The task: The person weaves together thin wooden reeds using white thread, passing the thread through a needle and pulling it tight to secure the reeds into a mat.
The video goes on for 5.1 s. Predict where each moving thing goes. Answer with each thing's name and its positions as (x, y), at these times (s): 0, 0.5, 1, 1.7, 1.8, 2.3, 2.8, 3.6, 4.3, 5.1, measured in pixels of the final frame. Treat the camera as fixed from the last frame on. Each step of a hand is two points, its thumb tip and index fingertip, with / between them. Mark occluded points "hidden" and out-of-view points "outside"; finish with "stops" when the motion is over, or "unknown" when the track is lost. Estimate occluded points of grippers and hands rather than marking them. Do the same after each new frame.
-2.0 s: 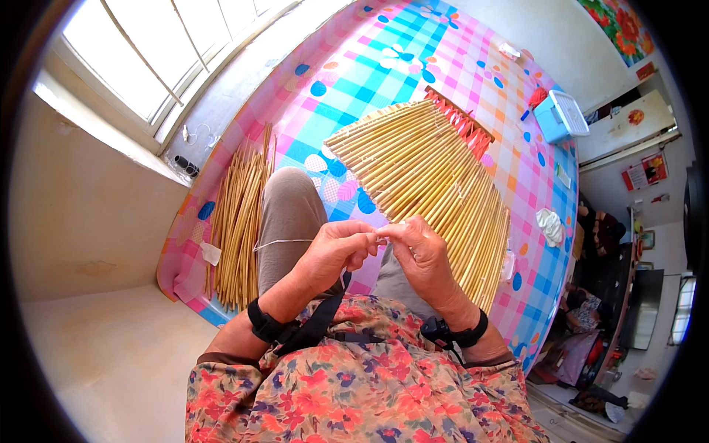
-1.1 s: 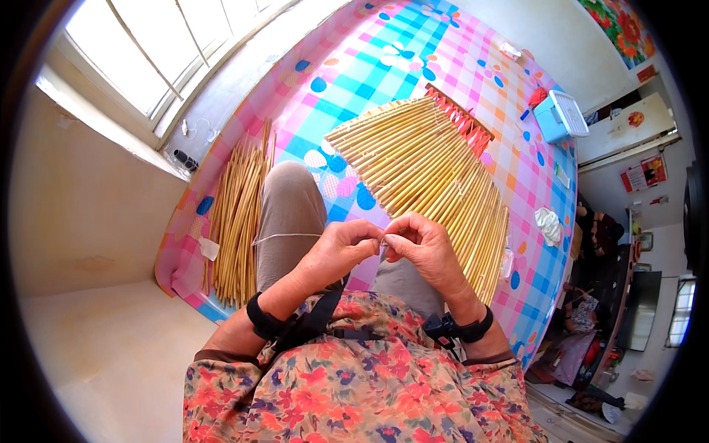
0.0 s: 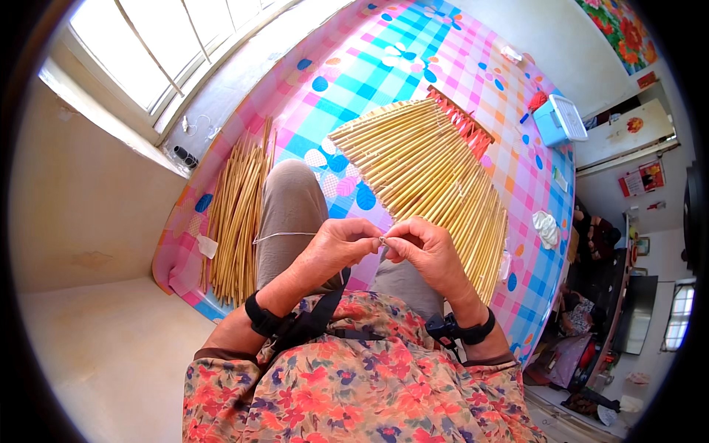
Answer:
right hand: (392, 240)/(387, 236) (396, 235)/(390, 237) (400, 235)/(394, 237) (397, 235)/(391, 234) (397, 234)/(390, 230) (392, 239)/(388, 236) (396, 235)/(389, 232) (418, 220)/(413, 216) (388, 256)/(382, 249) (407, 256)/(405, 226)

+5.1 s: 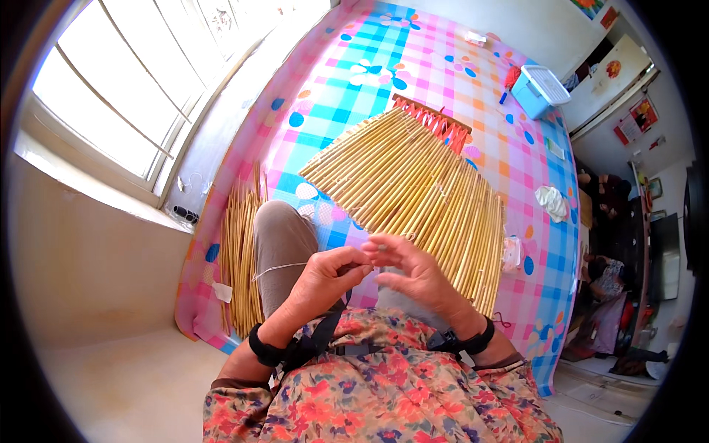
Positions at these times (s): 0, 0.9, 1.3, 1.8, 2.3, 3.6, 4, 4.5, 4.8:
white thread: (360, 264) (374, 254) (368, 273) (368, 257) (366, 251) (369, 252) (370, 256) (365, 250) (365, 251)
left hand: (366, 268)/(366, 266) (364, 268)/(364, 268) (360, 271)/(359, 272) (352, 258)/(353, 259) (357, 250)/(359, 251) (362, 255)/(368, 259) (365, 261)/(366, 263) (361, 257)/(361, 257) (359, 256)/(363, 255)
right hand: (383, 269)/(377, 241) (416, 251)/(411, 227) (388, 276)/(382, 276) (415, 259)/(411, 262) (404, 240)/(396, 240) (377, 250)/(374, 248) (378, 244)/(374, 240) (373, 249)/(372, 240) (373, 250)/(363, 241)

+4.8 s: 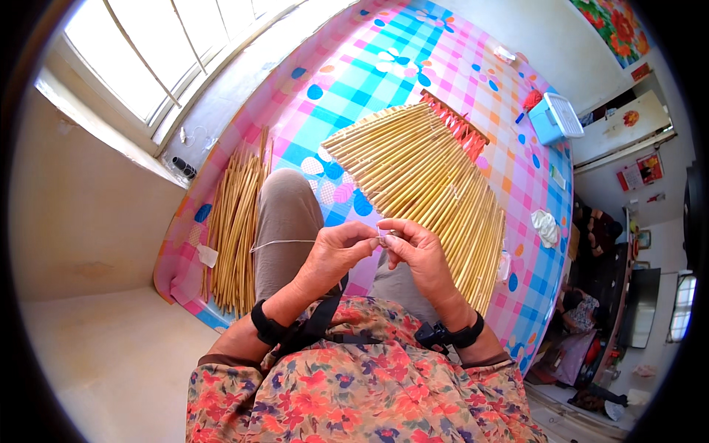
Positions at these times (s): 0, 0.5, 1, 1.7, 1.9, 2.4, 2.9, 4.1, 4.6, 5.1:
right hand: (389, 238)/(380, 228) (389, 238)/(379, 231) (393, 243)/(382, 235) (392, 244)/(381, 234) (388, 243)/(383, 235) (388, 245)/(387, 242) (387, 246)/(385, 241) (390, 246)/(387, 247) (395, 242)/(391, 246) (395, 233)/(391, 236)

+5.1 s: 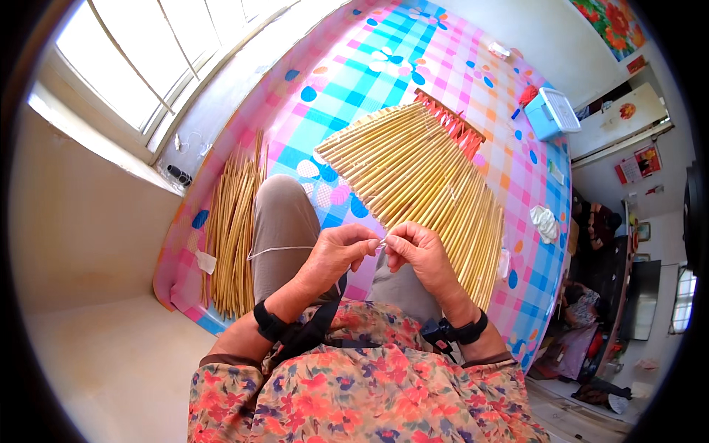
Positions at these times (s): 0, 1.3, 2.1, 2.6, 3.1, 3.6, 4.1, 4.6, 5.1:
white thread: (381, 243) (368, 203) (371, 203) (371, 203) (372, 210) (372, 216) (370, 214) (369, 199) (361, 203)
left hand: (376, 244)/(378, 245) (363, 203)/(360, 207) (364, 203)/(359, 202) (362, 208)/(356, 207) (367, 215)/(369, 218) (367, 225)/(369, 229) (364, 222)/(364, 226) (357, 194)/(358, 200) (353, 191)/(355, 199)
right hand: (392, 237)/(388, 240) (379, 200)/(374, 198) (384, 201)/(377, 192) (385, 191)/(387, 190) (383, 191)/(385, 191) (383, 191)/(385, 192) (383, 189)/(386, 188) (385, 187)/(386, 183) (376, 204)/(383, 201)

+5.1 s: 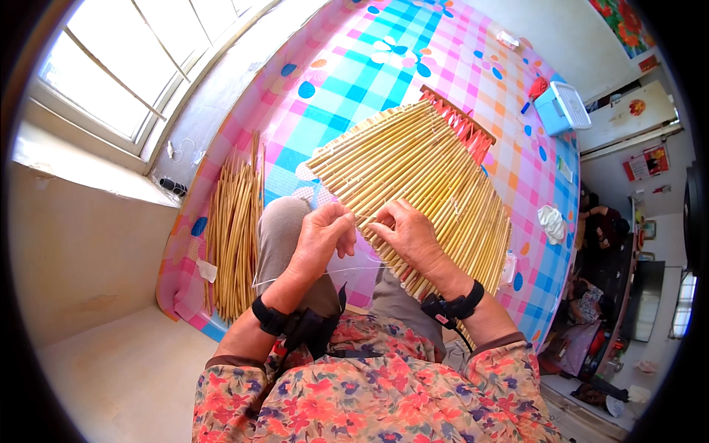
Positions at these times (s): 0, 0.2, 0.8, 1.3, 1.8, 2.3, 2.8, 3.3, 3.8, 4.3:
white thread: (361, 225) (362, 224) (373, 233) (370, 235) (374, 235) (372, 236) (374, 234) (376, 220) (375, 216) (376, 213)
left hand: (351, 215)/(353, 222) (355, 220)/(356, 227) (369, 245)/(368, 241) (363, 243)/(361, 240) (363, 241)/(363, 238) (363, 243)/(361, 239) (362, 241)/(362, 236) (366, 239)/(372, 220) stops
right hand: (377, 224)/(385, 220) (376, 223)/(383, 215) (377, 222)/(379, 217) (383, 221)/(383, 220) (379, 211)/(380, 210) (377, 223)/(376, 214) (379, 215)/(381, 212) (380, 211)/(382, 210) (379, 212)/(379, 210) (385, 208)/(381, 205)

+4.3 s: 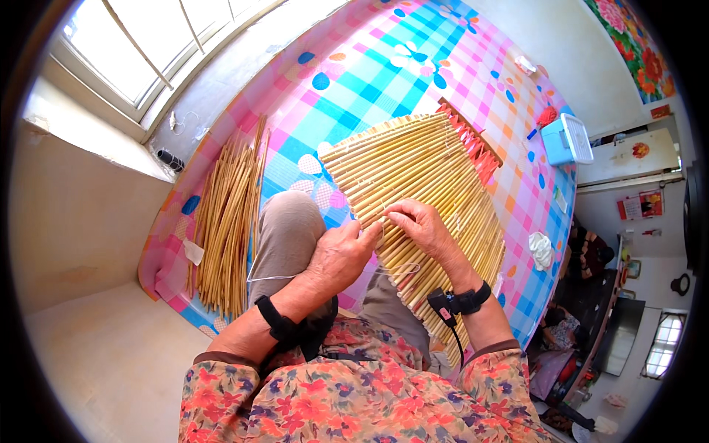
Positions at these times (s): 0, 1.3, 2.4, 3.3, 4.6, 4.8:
white thread: (383, 219) (382, 222) (376, 231) (377, 234) (373, 232) (350, 273)
left hand: (369, 242)/(379, 226) (369, 242)/(377, 225) (363, 242)/(360, 228) (363, 251)/(358, 252) (367, 232)/(369, 243) (360, 228)/(365, 235)
right hand: (393, 216)/(388, 212) (389, 228)/(388, 220) (387, 218)/(389, 215) (385, 219)/(388, 216) (381, 235)/(380, 224) (392, 234)/(390, 216)

